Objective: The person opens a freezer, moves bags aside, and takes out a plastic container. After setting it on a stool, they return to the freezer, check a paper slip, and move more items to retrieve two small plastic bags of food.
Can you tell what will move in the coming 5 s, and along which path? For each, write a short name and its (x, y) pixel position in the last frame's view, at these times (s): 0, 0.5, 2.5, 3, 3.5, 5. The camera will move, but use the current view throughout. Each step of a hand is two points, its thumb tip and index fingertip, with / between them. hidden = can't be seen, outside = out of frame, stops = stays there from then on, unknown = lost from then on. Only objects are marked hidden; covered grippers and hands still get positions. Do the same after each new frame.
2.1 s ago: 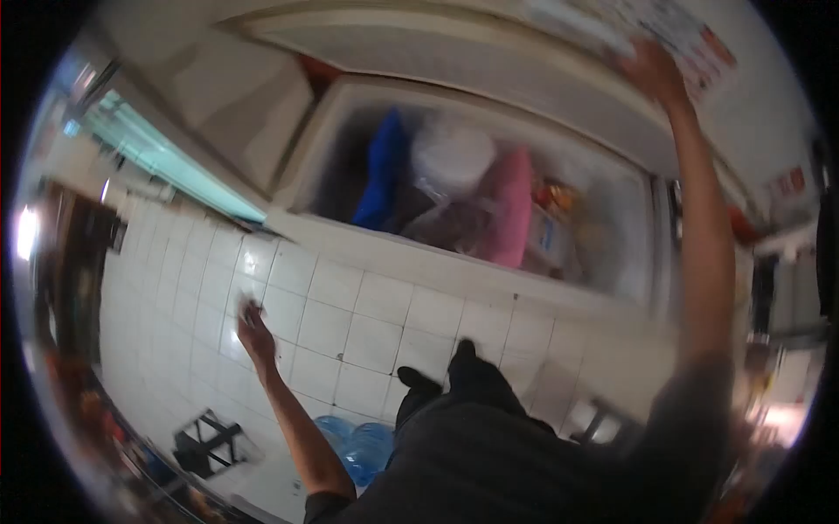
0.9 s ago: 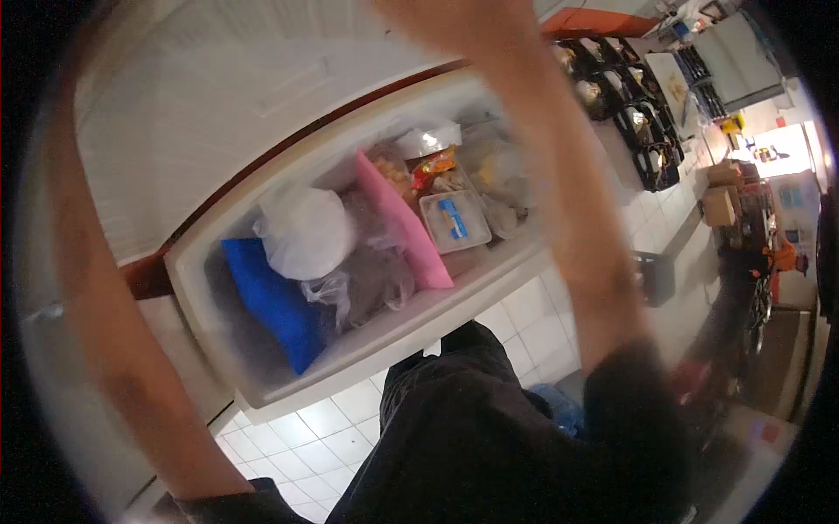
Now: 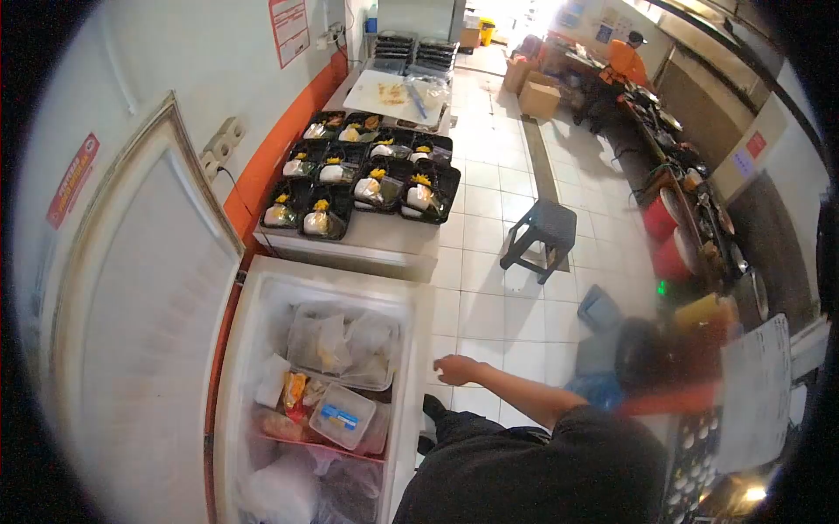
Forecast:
white chest freezer lid: (142, 354) (142, 363) hidden hidden hidden (306, 332)
clear plastic bag with handles: (347, 498) (347, 498) hidden hidden outside hidden
right hand: (440, 376)/(437, 368) (524, 419)/(528, 419) unknown

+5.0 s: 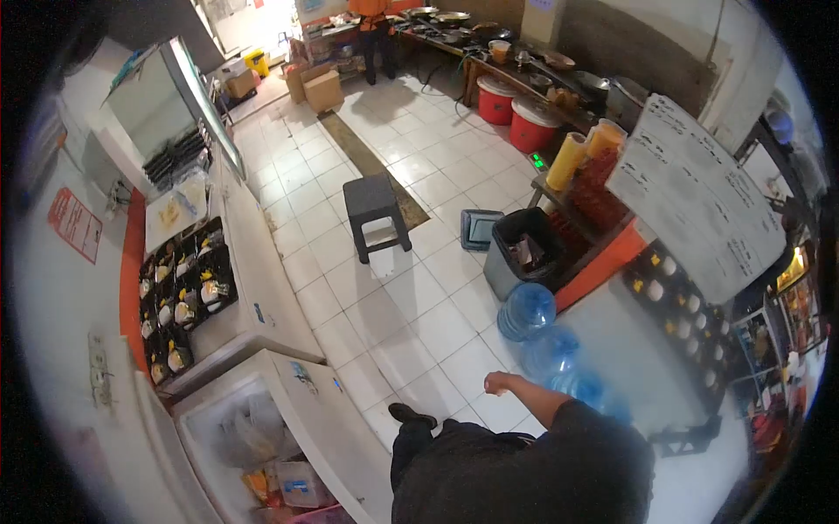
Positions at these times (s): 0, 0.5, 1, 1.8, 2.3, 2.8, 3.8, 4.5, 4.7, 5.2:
white chest freezer lid: (151, 458) (308, 519) stops
white paper slip: hidden hidden hidden (420, 110) (391, 46) (354, 62) hidden (435, 85) (446, 85) (460, 122)
white roll with orange logos: hidden hidden hidden (550, 212) (550, 212) (550, 212) (548, 208) (473, 141) (433, 156) (388, 178)

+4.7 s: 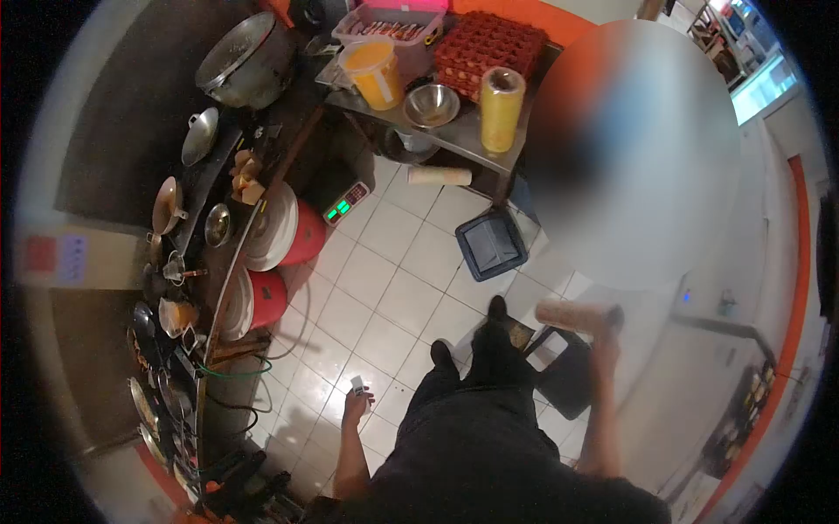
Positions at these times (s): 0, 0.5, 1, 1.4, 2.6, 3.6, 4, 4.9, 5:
white chest freezer lid: (747, 242) (747, 242) (747, 242) (747, 242) (822, 257) hidden hidden hidden hidden
white paper slip: (358, 386) (483, 314) (604, 221) (775, 200) hidden hidden hidden (815, 217) (803, 223)
white roll with orange logos: (577, 317) (673, 332) (774, 241) (803, 293) (794, 242) (800, 274) (802, 274) (812, 269) (812, 269)
left hand: (368, 391)/(369, 386) (492, 315)/(489, 318) (612, 225)/(607, 228) (781, 204)/(780, 205) unknown
right hand: (597, 322)/(603, 327) (704, 342)/(699, 351) (799, 276)/(791, 276) (813, 312)/(808, 316) (793, 249)/(787, 249) (800, 288)/(796, 293) (801, 287)/(796, 293) (802, 250)/(800, 253) (805, 230)/(804, 236)

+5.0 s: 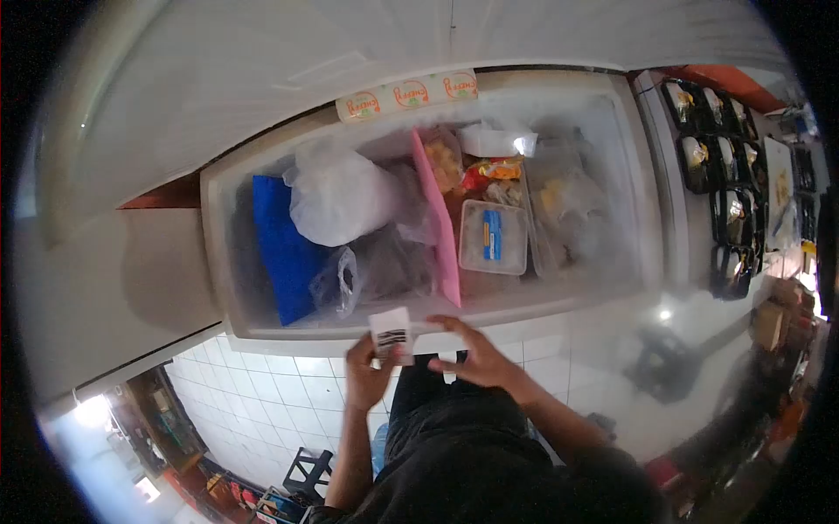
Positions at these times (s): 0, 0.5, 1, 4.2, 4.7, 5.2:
white chest freezer lid: (361, 39) (361, 39) (172, 190) hidden hidden (359, 28)
white paper slip: (393, 334) (273, 346) hidden hidden hidden (192, 306)
white roll with orange logos: (408, 94) (408, 94) (408, 94) hidden hidden (434, 76)
left hand: (391, 343)/(389, 336) (284, 341)/(287, 338) (73, 287)/(65, 266) unknown
right hand: (436, 350)/(437, 316) (409, 290)/(413, 281) (272, 297)/(261, 248) unknown

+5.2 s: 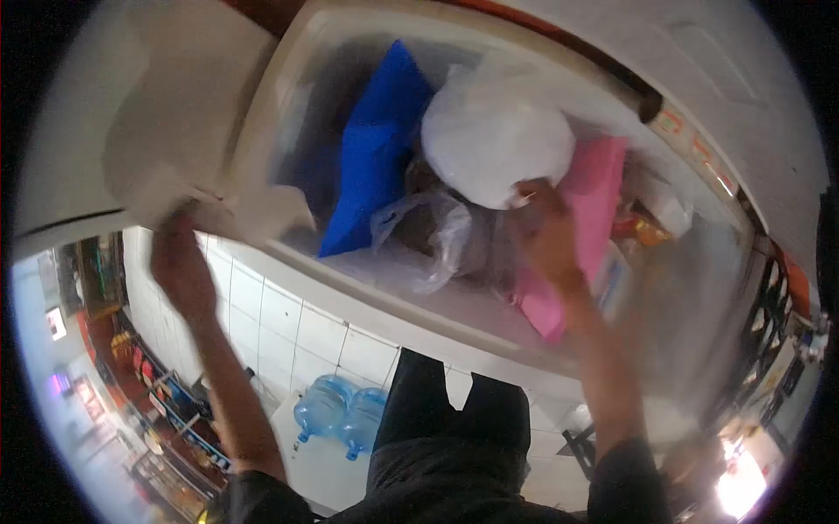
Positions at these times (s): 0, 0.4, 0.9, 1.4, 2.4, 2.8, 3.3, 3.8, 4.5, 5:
white paper slip: (210, 210) (269, 314) (235, 283) (244, 273) (206, 219) (220, 208) (226, 212) (226, 211) (233, 206) (235, 204)
clear plastic bag with handles: (426, 238) (425, 248) (491, 283) (488, 264) (390, 206) stops
left hand: (173, 226)/(177, 206) (267, 316)/(269, 308) (233, 286)/(236, 280) (240, 277)/(243, 273) (229, 219)/(213, 216) (237, 210)/(224, 203) (240, 213)/(223, 209) (241, 213)/(229, 207) (246, 208)/(228, 205) (244, 205)/(231, 197)
right hand: (513, 209)/(521, 189) (459, 261)/(458, 255) (588, 328)/(591, 325) (559, 312)/(562, 313) (320, 165)/(319, 155) (354, 97)/(355, 93) (350, 105)/(347, 103) (354, 101)/(350, 98) (309, 71)/(318, 66) (358, 140)/(369, 147)

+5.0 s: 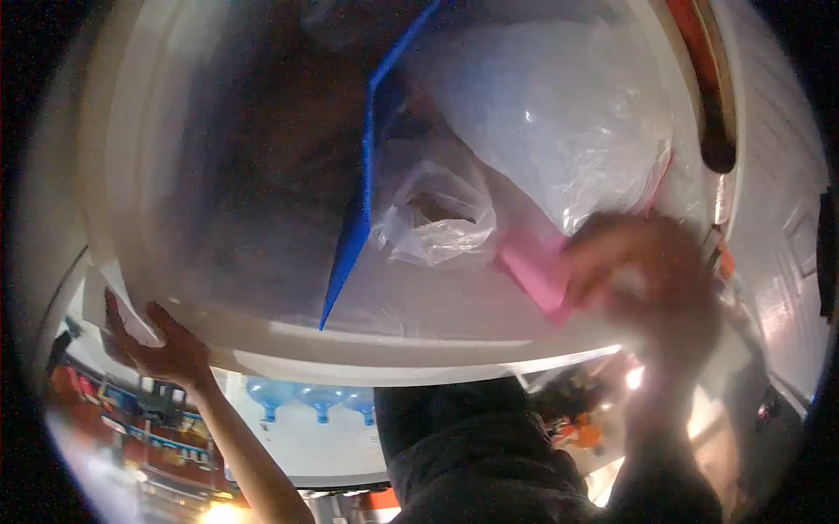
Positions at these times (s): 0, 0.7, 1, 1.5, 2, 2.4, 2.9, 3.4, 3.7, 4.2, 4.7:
white paper slip: (125, 301) (158, 339) (156, 335) (154, 329) (144, 328) (146, 333) (150, 335) (156, 335) (600, 267) (597, 192) hidden
large white filled plastic bag: (557, 111) (557, 111) (557, 111) (557, 111) (557, 111) (557, 111) (557, 111) (557, 111) (581, 148) (500, 105) (446, 177)
clear plastic bag with handles: (435, 214) (439, 240) (548, 301) (479, 232) (482, 257) (511, 256) (511, 256) (511, 256) (511, 256) (511, 256) hidden
clear plastic bag of dark food: hidden (529, 243) (529, 243) (532, 235) (534, 234) (526, 247) (536, 228) stops
left hand: (142, 296)/(111, 288) (167, 318)/(144, 305) (154, 310)/(133, 293) (171, 311)/(147, 297) (158, 306)/(133, 295) (156, 312)/(135, 301) (161, 313)/(139, 302) (167, 310)/(136, 314) (593, 254)/(631, 218) (598, 194)/(604, 177) (450, 388)/(449, 338)
right hand: (605, 295)/(584, 277) (429, 250)/(425, 238) (546, 310)/(543, 300) (544, 227)/(559, 212) (453, 328)/(438, 311) (562, 273)/(560, 250) (561, 153)/(573, 145) (585, 164)/(587, 152) (674, 218)/(673, 196) (615, 231)/(627, 222) (590, 329)/(593, 321)

